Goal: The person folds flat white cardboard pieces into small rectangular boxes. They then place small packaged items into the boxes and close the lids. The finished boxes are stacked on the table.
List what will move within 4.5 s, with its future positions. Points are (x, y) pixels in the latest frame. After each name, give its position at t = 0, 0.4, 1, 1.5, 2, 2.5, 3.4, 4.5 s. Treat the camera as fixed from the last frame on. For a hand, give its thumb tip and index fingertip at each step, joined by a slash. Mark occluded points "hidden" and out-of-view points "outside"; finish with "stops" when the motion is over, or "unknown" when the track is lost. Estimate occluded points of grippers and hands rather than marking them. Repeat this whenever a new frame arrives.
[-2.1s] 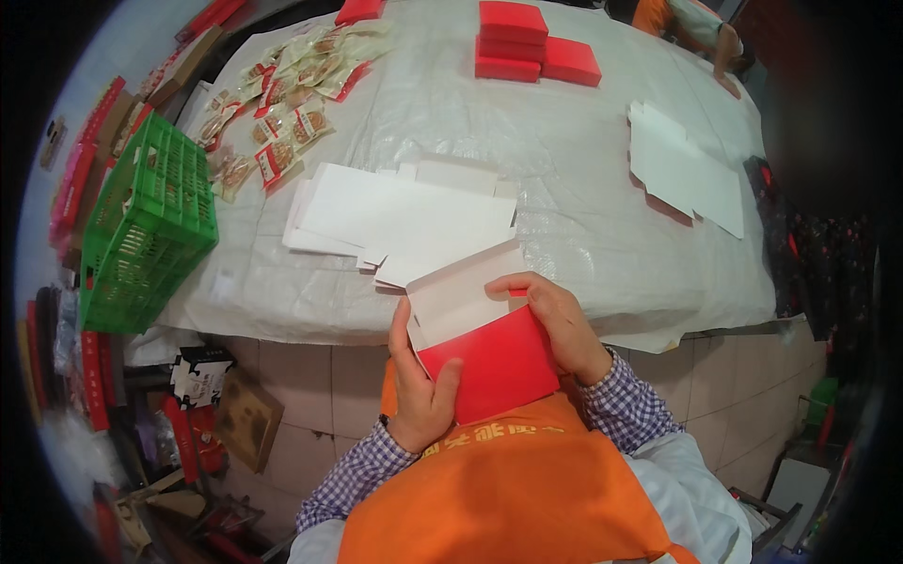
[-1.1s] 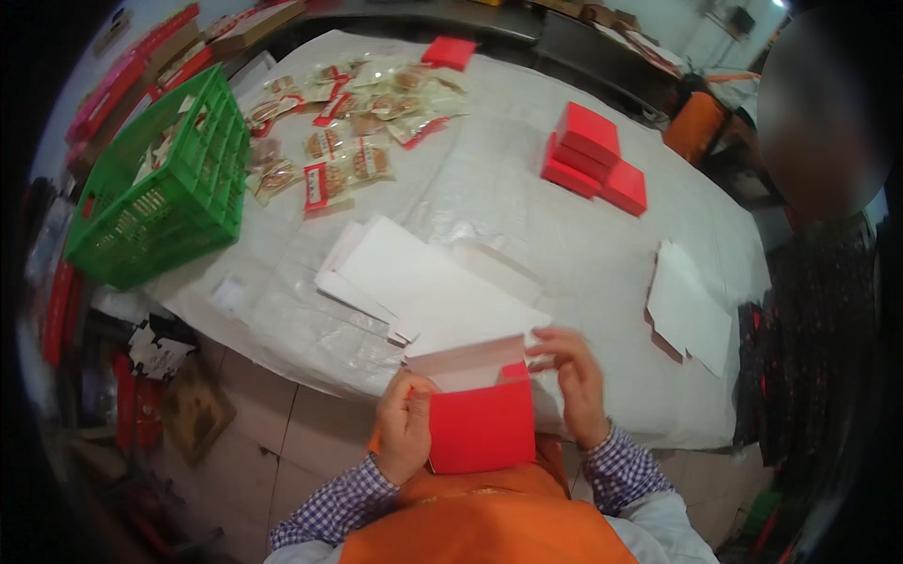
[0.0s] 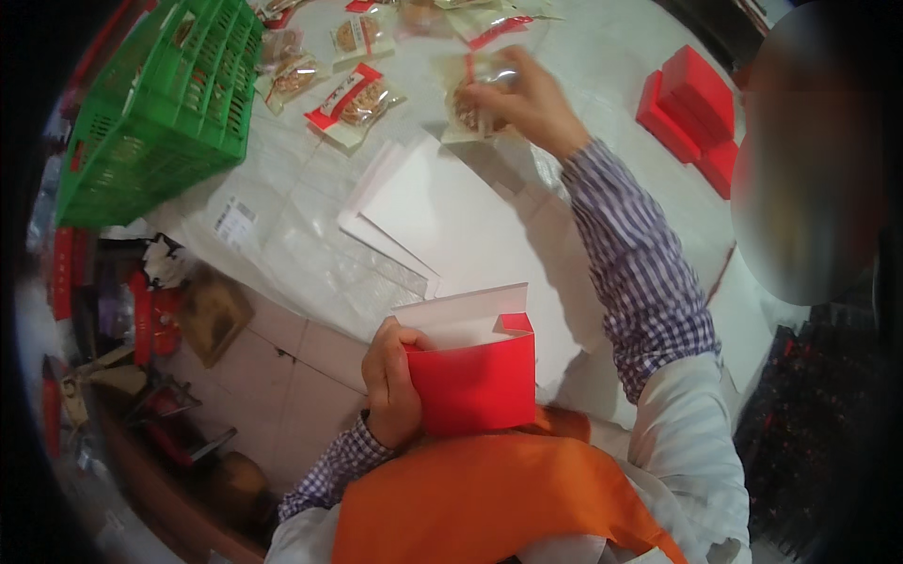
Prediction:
red cardboard box: (473, 378) (490, 449) (496, 501) (513, 448) (514, 467) (514, 464) (518, 468) (566, 372)
wrapped pastry packet: (476, 97) (487, 440) hidden hidden hidden hidden hidden hidden
left hand: (398, 338)/(422, 351) (429, 388)/(454, 382) (433, 474)/(443, 455) (490, 418)/(497, 404) (489, 452)/(506, 424) (476, 439)/(500, 426) (494, 460)/(506, 430) (547, 350)/(565, 299)
right hand: (472, 92)/(494, 67) (503, 430)/(523, 415) (595, 459)/(609, 442) (572, 419)/(555, 399) (571, 441)/(559, 424) (572, 441)/(554, 424) (550, 453)/(543, 441) (605, 382)/(644, 324)

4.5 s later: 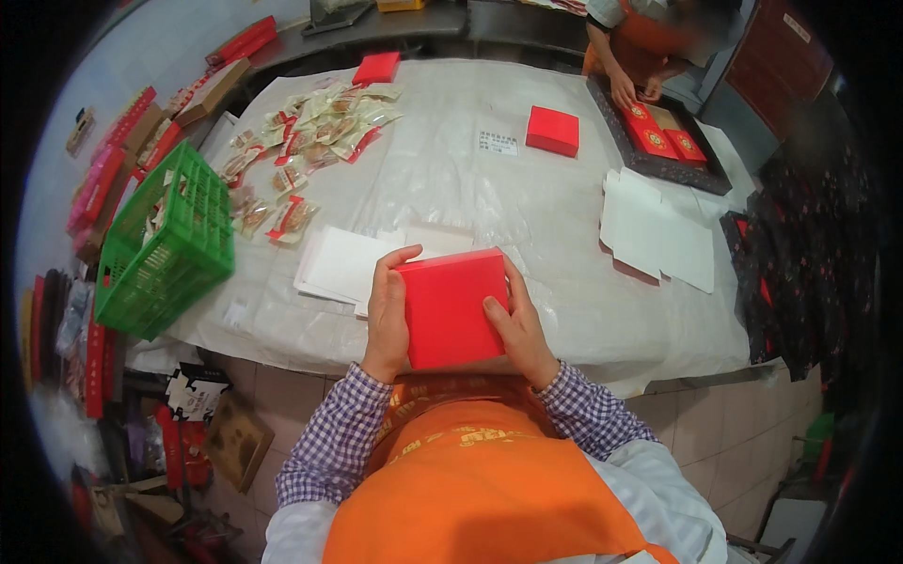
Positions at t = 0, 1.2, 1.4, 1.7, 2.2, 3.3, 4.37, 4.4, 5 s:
red cardboard box: (454, 310) (543, 162) stops
red and white folding cardboard box: (370, 265) (370, 265) (370, 265) (370, 265) (370, 265) (370, 265) (397, 273) (396, 275) (450, 344)
wrapped pastry packet with red label: (291, 220) (291, 220) (296, 225) (325, 216) (334, 208) stops
left hand: (393, 271)/(411, 252) (312, 272)/(305, 265) (288, 250)/(284, 255) (313, 236)/(308, 243) (426, 323)/(408, 283) (430, 312)/(411, 277) (339, 296)/(339, 278) (338, 296)/(343, 277) (358, 329)/(348, 258)
right hand: (484, 301)/(497, 251) (514, 196)/(514, 172) (463, 226)/(449, 209) (452, 243)/(439, 229) (465, 257)/(451, 225) (465, 247)/(450, 225) (458, 217)/(461, 212) (454, 219)/(457, 214) (453, 272)/(452, 270)

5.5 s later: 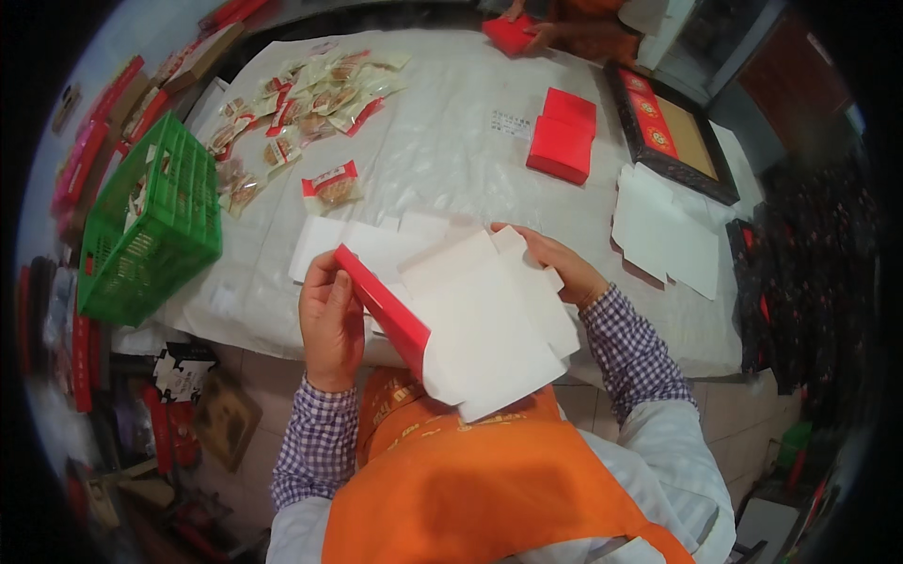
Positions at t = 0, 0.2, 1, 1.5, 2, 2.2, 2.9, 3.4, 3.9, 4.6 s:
red and white folding cardboard box: (466, 324) (483, 339) (456, 363) (452, 367) (448, 364) (447, 366) (444, 372) stops
left hand: (342, 272)/(348, 253) (397, 315)/(392, 298) (430, 375)/(433, 362) (440, 376)/(443, 367) (428, 362)/(430, 346) (425, 360)/(426, 340) (416, 359)/(436, 348) (410, 358)/(435, 351) (409, 358)/(436, 352) (401, 356)/(431, 356)
right hand: (525, 244)/(495, 239) (536, 255)/(512, 260) (483, 322)/(471, 294) (476, 326)/(474, 315) (430, 303)/(425, 296) (437, 310)/(431, 309) (448, 332)/(447, 323) (448, 333)/(449, 323) (453, 334)/(452, 329) (452, 340)/(444, 338)

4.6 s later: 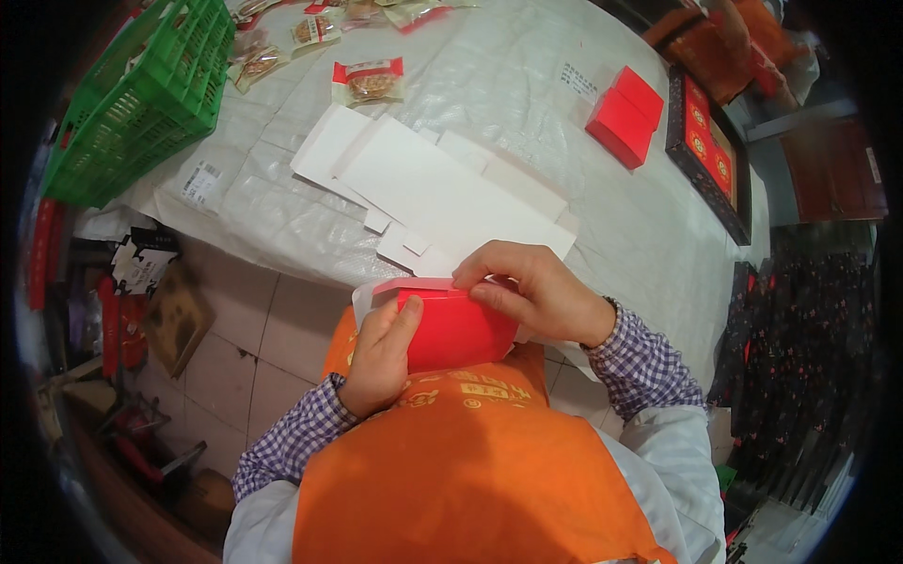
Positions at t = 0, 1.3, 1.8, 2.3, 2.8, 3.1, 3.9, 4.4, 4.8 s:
red and white folding cardboard box: (454, 327) (468, 283) (462, 296) (455, 322) (460, 355) (462, 362) (462, 374) stops
left hand: (413, 295)/(445, 302) (392, 226)/(393, 206) (424, 273)/(393, 207) (410, 289)/(411, 250) (399, 296)/(414, 297) (403, 303)/(414, 300) (414, 314)/(424, 304) (410, 317)/(426, 306) (411, 318)/(432, 309)
right hand: (480, 292)/(470, 287) (500, 262)/(483, 193) (504, 280)/(508, 223) (523, 267)/(489, 254) (521, 307)/(518, 305) (518, 311)/(522, 304) (520, 323)/(506, 317) (518, 332)/(494, 317) (518, 335)/(489, 319)

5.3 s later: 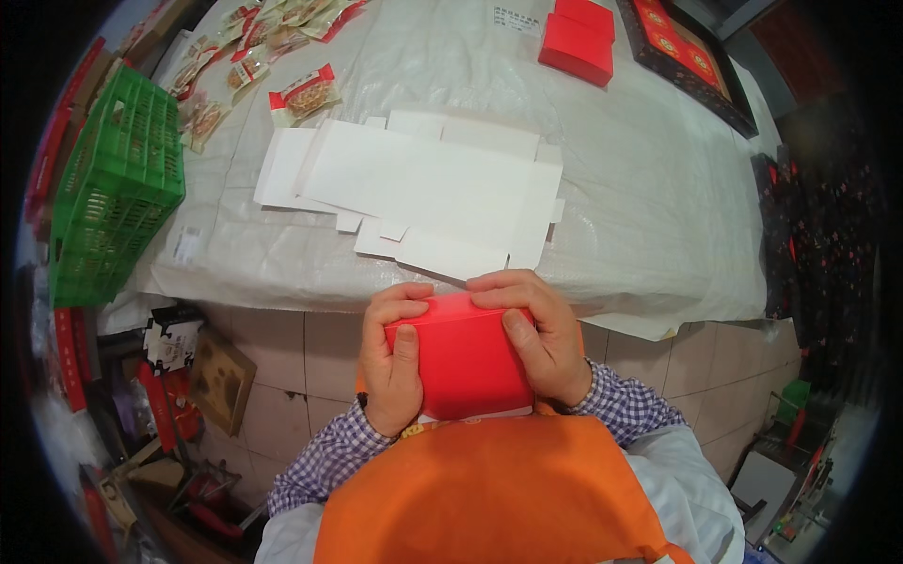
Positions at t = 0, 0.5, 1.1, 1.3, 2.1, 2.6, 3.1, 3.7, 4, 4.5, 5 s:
red and white folding cardboard box: (463, 357) (468, 355) (472, 330) (455, 300) (436, 304) (464, 346) (468, 356) (466, 359) (440, 344) (409, 326) (402, 314)
wrapped pastry packet with red label: (305, 96) (305, 96) (305, 96) (305, 96) (305, 96) (305, 96) (305, 96) (305, 96) (305, 96) (310, 101) (359, 125)
left hand: (407, 324)/(419, 307) (416, 328)/(419, 306) (440, 335)/(405, 275) (422, 313)/(403, 238) (409, 313)/(372, 260) (429, 361)/(384, 290) (406, 356)/(407, 302) (387, 335)/(405, 335) (377, 309)/(391, 321) (341, 314)/(361, 332) (338, 309)/(346, 300)
right hand: (508, 315)/(479, 301) (507, 312)/(491, 284) (506, 283)/(498, 254) (510, 274)/(500, 220) (501, 290)/(501, 246) (521, 294)/(505, 297) (521, 299)/(493, 262) (531, 293)/(524, 308) (494, 266)/(482, 269) (312, 102)/(309, 68) (344, 137)/(337, 112)

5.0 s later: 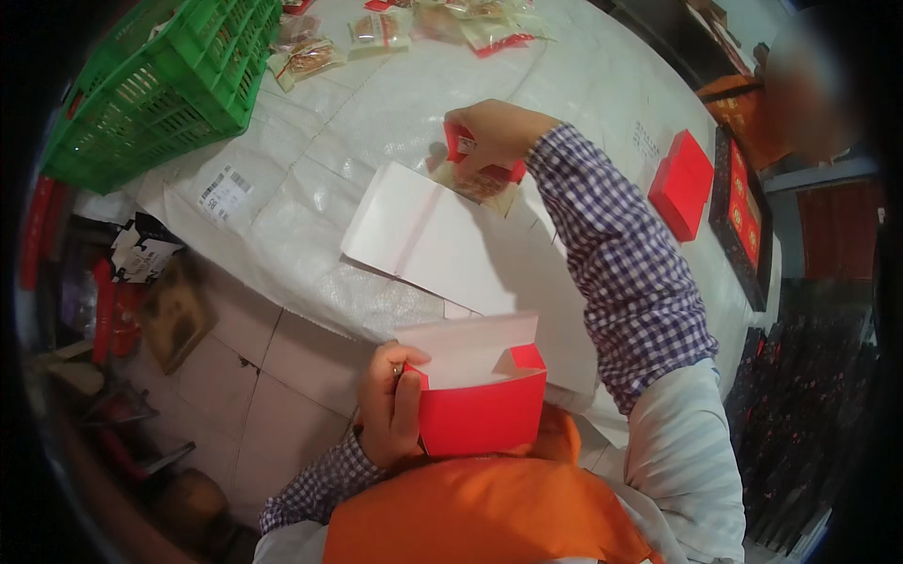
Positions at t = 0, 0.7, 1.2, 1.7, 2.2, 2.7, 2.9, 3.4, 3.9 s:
red and white folding cardboard box: (480, 402) (533, 469) (540, 459) (534, 456) (541, 459) (534, 454) (535, 456) (539, 458) (538, 464)
wrapped pastry packet with red label: (480, 172) (595, 447) hidden hidden hidden hidden hidden hidden hidden
left hand: (412, 371)/(420, 363) (501, 431)/(487, 412) (500, 443)/(488, 414) (489, 413)/(476, 391) (513, 434)/(520, 402) (497, 416)/(514, 404) (501, 418)/(518, 406) (505, 432)/(524, 413) (506, 447)/(515, 411)
right hand: (463, 177)/(461, 141) (572, 462)/(639, 421) (613, 401)/(621, 368) (589, 418)/(569, 399) (587, 423)/(571, 404) (585, 429)/(571, 408) (585, 429)/(578, 398) (579, 439)/(561, 419) (581, 444)/(563, 422)

